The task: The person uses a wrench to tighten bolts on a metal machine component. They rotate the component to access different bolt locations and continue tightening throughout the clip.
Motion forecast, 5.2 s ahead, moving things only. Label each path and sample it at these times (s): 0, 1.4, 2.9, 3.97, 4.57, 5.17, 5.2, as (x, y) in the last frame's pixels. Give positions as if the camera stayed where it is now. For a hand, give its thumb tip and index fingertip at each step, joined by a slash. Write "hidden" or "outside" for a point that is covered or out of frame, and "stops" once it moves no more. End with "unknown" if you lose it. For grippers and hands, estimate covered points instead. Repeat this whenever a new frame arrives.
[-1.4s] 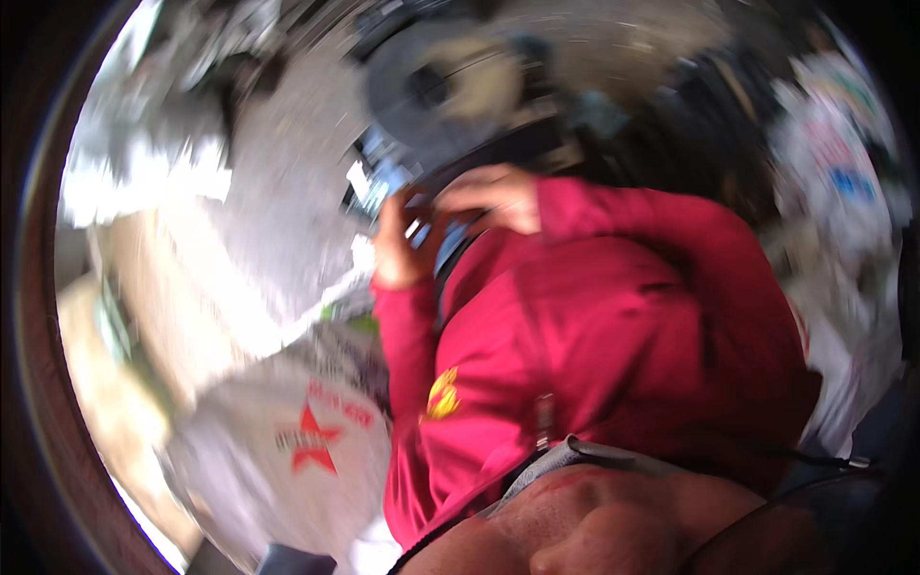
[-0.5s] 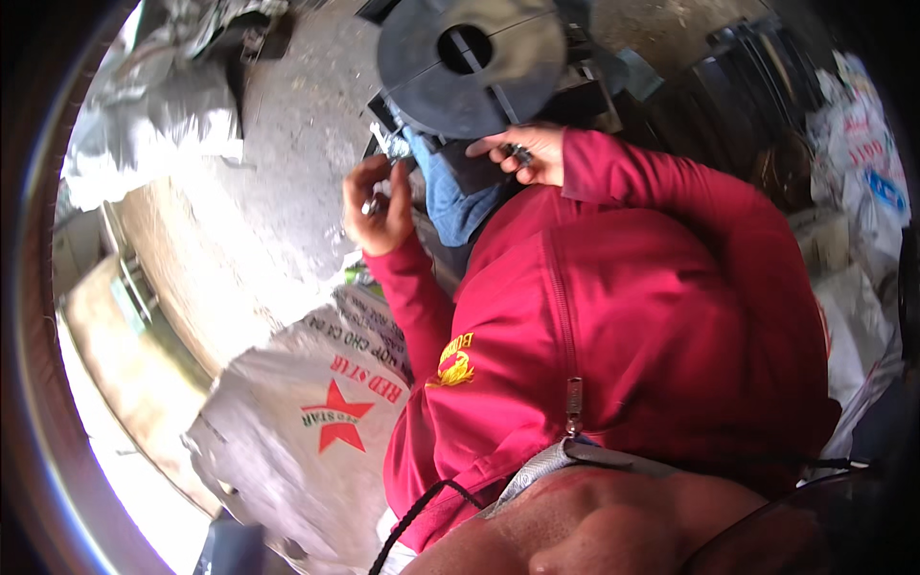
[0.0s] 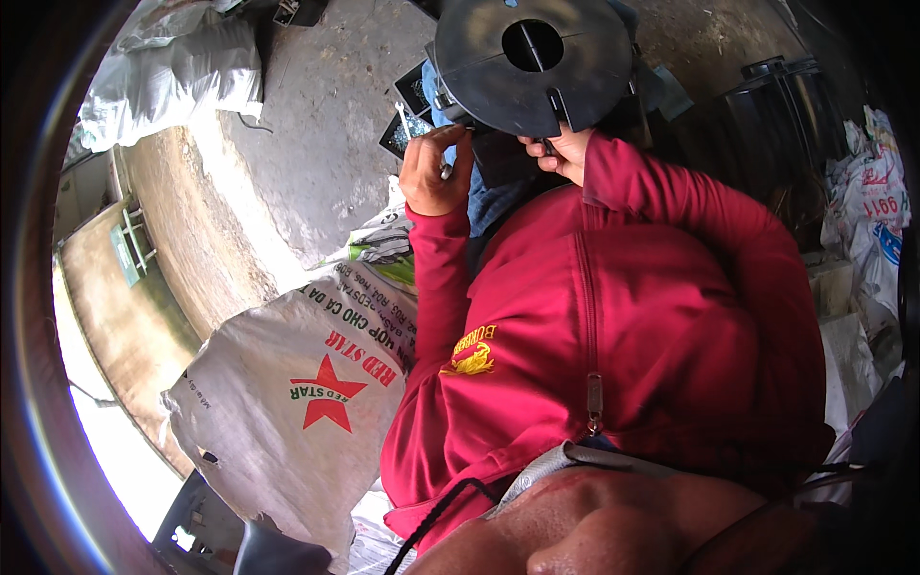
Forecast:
small silver wrench: (446, 171) (569, 163) hidden (533, 149) (608, 88) (604, 74) (604, 74)
black metal machine component with slotted disc: (529, 79) (529, 79) (516, 59) stops
handful of small steel bolts: (546, 145) (616, 151) hidden hidden hidden hidden hidden
left hand: (465, 137)/(457, 132) (596, 157)/(597, 132) (608, 86)/(609, 74) (526, 170)/(534, 140) (575, 119)/(621, 86) (603, 85)/(592, 65) (602, 85)/(591, 66)
right hand: (514, 116)/(520, 124) (610, 111)/(570, 121) (593, 94)/(564, 12) stops

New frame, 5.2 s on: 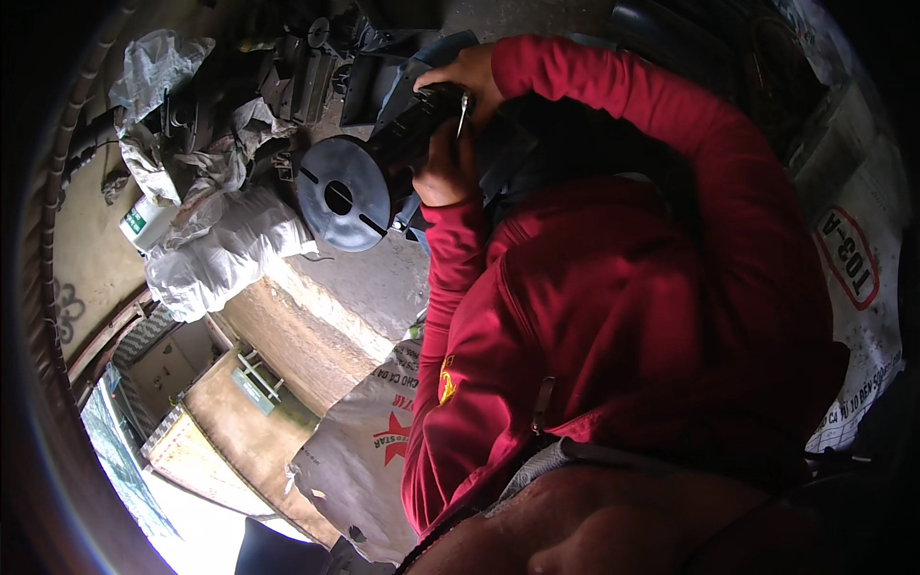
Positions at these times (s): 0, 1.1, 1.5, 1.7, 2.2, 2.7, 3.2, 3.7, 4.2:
small silver wrench: (461, 116) (472, 133) (477, 133) (462, 140) (463, 128) (459, 126) (467, 133) (464, 124) (473, 124)
left hand: (465, 127)/(448, 119) (463, 148)/(458, 118) (471, 148)/(463, 124) (462, 152)/(450, 127) (457, 170)/(447, 130) (453, 160)/(445, 125) (468, 152)/(454, 131) (463, 168)/(456, 126) (457, 161)/(458, 125)
right hand: (473, 131)/(416, 91) (477, 132)/(419, 85) (482, 125)/(465, 116) (477, 125)/(465, 116) (479, 127)/(474, 114) (497, 109)/(434, 60) (493, 126)/(422, 78) stops

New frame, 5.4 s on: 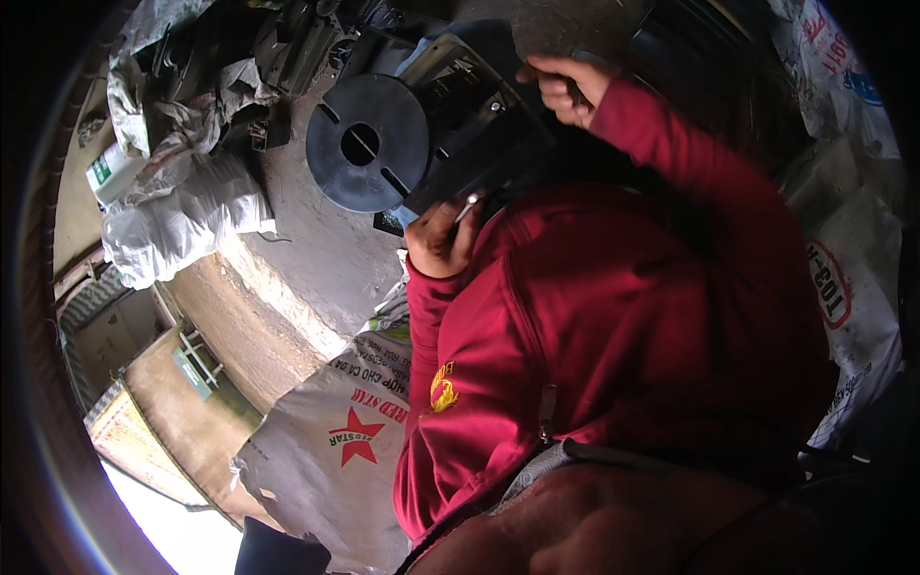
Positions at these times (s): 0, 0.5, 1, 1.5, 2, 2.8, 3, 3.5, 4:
small silver wrench: (466, 210) (516, 183) (432, 179) (453, 185) (454, 192) (433, 178) (428, 175) (430, 153) (422, 160)
black metal machine component with slotted disc: (424, 132) (424, 132) (424, 132) (424, 132) (424, 132) (420, 133) (424, 135) (404, 142) (403, 138)
left hand: (474, 212)/(477, 190) (507, 192)/(501, 166) (452, 198)/(448, 191) (463, 207)/(451, 197) (453, 207)/(437, 200) (447, 171)/(430, 159) (437, 166)/(423, 150) (426, 160)/(414, 156) (421, 158)/(410, 155)
right hand: (530, 58)/(520, 84) (490, 151)/(466, 165) (457, 177)/(458, 178) (471, 183)/(469, 186) (453, 141)/(474, 144) (458, 137)/(472, 147) (452, 142)/(463, 154) (439, 147)/(464, 166) (437, 149)/(452, 163)

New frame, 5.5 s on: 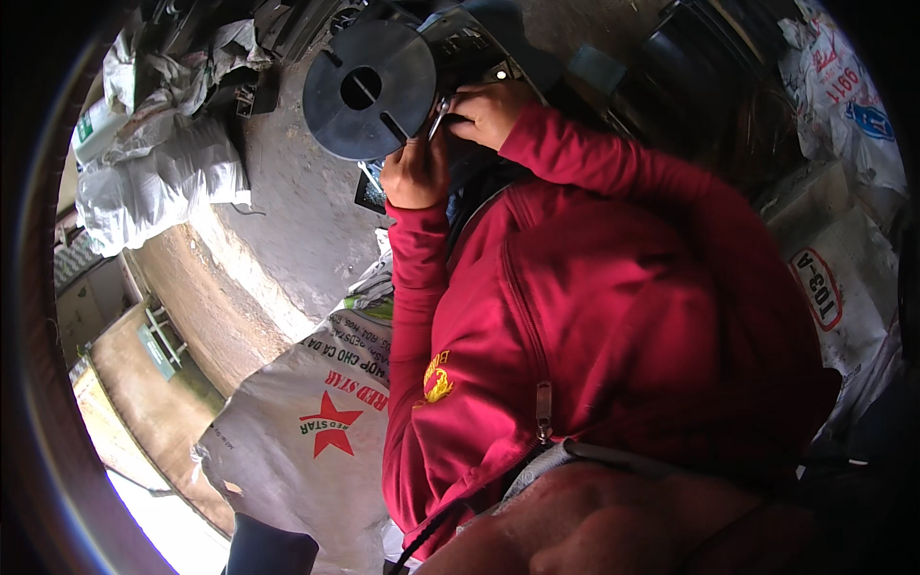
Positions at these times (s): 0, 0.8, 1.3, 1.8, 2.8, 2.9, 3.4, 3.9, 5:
small silver wrench: (437, 121) (414, 134) (417, 151) (410, 141) (401, 177) (436, 182) (421, 146) hidden (413, 145)
handful of small steel bolts: hidden hidden hidden hidden (558, 53) (523, 16) hidden hidden hidden
left hand: (435, 131)/(427, 112) (420, 171)/(411, 128) (420, 164)/(417, 128) (417, 162)/(409, 130) (421, 195)/(415, 169) (445, 205)/(443, 181) (434, 180)/(410, 141) (426, 163)/(419, 127) (422, 174)/(407, 141)
right hand: (448, 125)/(443, 110) (443, 122)/(444, 112) (443, 125)/(442, 116) (443, 125)/(442, 114) (501, 72)/(502, 35) (478, 56)/(458, 3) (456, 87)/(435, 40) (451, 91)/(433, 48) (458, 87)/(436, 45)

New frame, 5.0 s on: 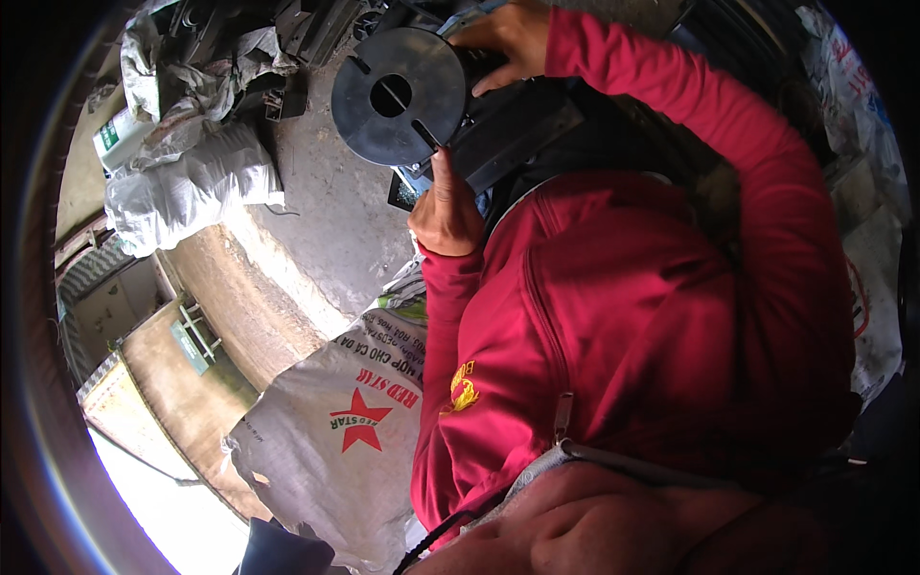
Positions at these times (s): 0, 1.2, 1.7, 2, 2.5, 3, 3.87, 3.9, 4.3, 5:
small silver wrench: (438, 149) (433, 143) (460, 139) (474, 137) (460, 129) (442, 137) (457, 134) (452, 137) (470, 139) (500, 143)
left hand: (449, 178)/(433, 146) (446, 178)/(430, 141) (448, 170)/(437, 136) (468, 173)/(459, 141) (455, 173)/(454, 134) (445, 176)/(435, 141) (453, 178)/(443, 146) (452, 177)/(443, 145) (442, 169)/(426, 137) (473, 137)/(469, 127)

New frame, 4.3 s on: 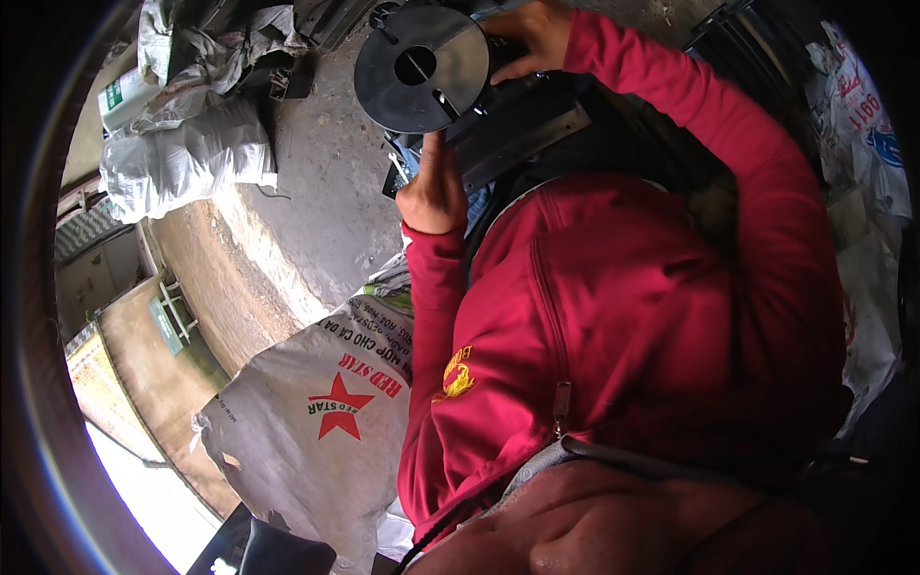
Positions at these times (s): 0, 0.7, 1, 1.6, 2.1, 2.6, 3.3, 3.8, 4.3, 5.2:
small silver wrench: (481, 129) (509, 137) (499, 116) (459, 149) (471, 121) (460, 121) (444, 121) (448, 135) (452, 119) (462, 118)
left hand: (449, 155)/(439, 121) (482, 129)/(480, 117) (481, 125)/(472, 113) (464, 177)/(453, 154) (467, 152)/(470, 114) (450, 160)/(445, 120) (442, 159)/(441, 120) (446, 173)/(441, 135) (452, 159)/(448, 123) (454, 161)/(455, 122)

